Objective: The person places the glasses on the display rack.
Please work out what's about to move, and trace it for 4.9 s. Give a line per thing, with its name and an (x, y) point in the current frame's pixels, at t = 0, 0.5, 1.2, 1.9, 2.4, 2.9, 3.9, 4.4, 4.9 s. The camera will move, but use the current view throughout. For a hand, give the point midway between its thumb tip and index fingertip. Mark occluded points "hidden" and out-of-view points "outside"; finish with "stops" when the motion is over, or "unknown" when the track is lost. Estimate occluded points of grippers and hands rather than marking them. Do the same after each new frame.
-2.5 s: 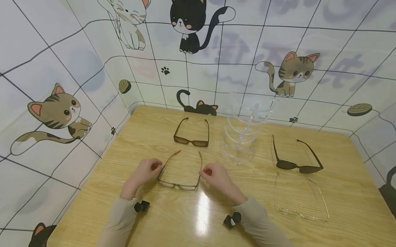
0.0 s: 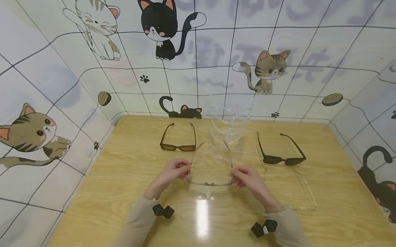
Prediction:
clear-lens glasses with brown temples: (210, 184) (219, 177) (224, 158) (225, 147) stops
left hand: (194, 168) (204, 160) (208, 145) (210, 137) (210, 136) (210, 137) (204, 139) (192, 140) (180, 143)
right hand: (233, 174) (242, 168) (245, 148) (247, 138) (246, 137) (246, 138) (251, 143) (243, 148) (230, 148)

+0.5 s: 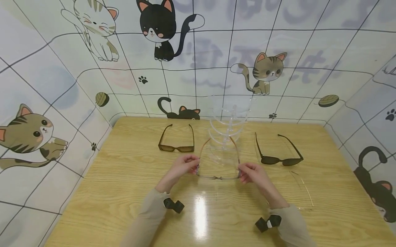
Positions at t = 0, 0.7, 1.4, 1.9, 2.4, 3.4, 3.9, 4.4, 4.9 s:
clear-lens glasses with brown temples: (218, 178) (222, 158) (224, 147) stops
left hand: (202, 161) (207, 146) (208, 138) (208, 137) (208, 138) (203, 140) (190, 141) (178, 144) (166, 145)
right hand: (240, 168) (243, 149) (245, 139) (244, 138) (244, 139) (249, 143) (241, 149) (228, 148) (210, 149)

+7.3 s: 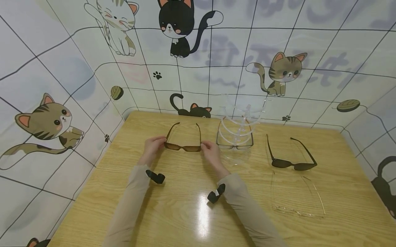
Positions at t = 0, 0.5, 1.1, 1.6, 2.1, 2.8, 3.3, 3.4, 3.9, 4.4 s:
brown sunglasses: (183, 148) (181, 152) (186, 159) (197, 164) (208, 166) (225, 169) (234, 165) (236, 162) (240, 146) (239, 137)
left hand: (167, 138) (164, 142) (169, 149) (178, 153) (189, 153) (206, 153) (214, 150) (215, 148) (219, 135) (220, 126)
right hand: (204, 143) (202, 147) (210, 151) (222, 156) (234, 160) (254, 166) (263, 162) (264, 159) (265, 140) (264, 131)

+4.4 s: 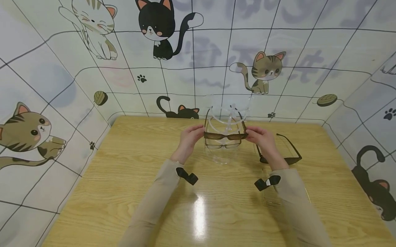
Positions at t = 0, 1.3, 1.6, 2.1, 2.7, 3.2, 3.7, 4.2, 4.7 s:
left hand: (207, 127) (209, 127) (209, 127) (209, 127) (207, 127) (205, 135) (211, 146) (222, 157) (237, 169)
right hand: (249, 129) (250, 130) (250, 131) (249, 130) (250, 131) (256, 135) (264, 146) (271, 159) (283, 172)

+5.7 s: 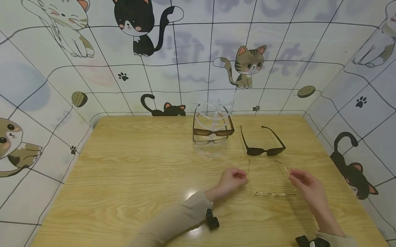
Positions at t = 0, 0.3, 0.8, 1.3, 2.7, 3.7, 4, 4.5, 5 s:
gold wire-frame glasses: (275, 194) (275, 194) (274, 195) (273, 196) (248, 183) (226, 161) (223, 153) (218, 134) (215, 124)
left hand: (250, 179) (252, 181) (255, 183) (255, 183) (228, 170) (205, 149) (203, 140) (201, 122) (197, 113)
right hand: (294, 174) (296, 176) (296, 181) (295, 183) (272, 167) (249, 145) (246, 137) (241, 123) (237, 111)

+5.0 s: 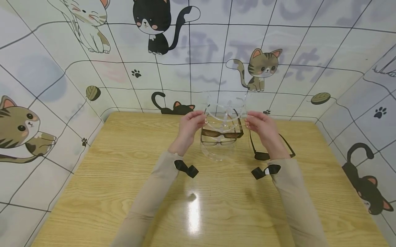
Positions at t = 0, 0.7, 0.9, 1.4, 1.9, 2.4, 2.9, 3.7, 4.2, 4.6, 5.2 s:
left hand: (207, 114) (207, 111) (206, 112) (207, 113) (205, 116) (212, 126) (224, 136) (241, 148) (249, 154) (253, 152) (256, 148)
right hand: (249, 114) (247, 112) (247, 113) (247, 114) (252, 120) (260, 126) (270, 132) (289, 143) (297, 147) (302, 149) (300, 150)

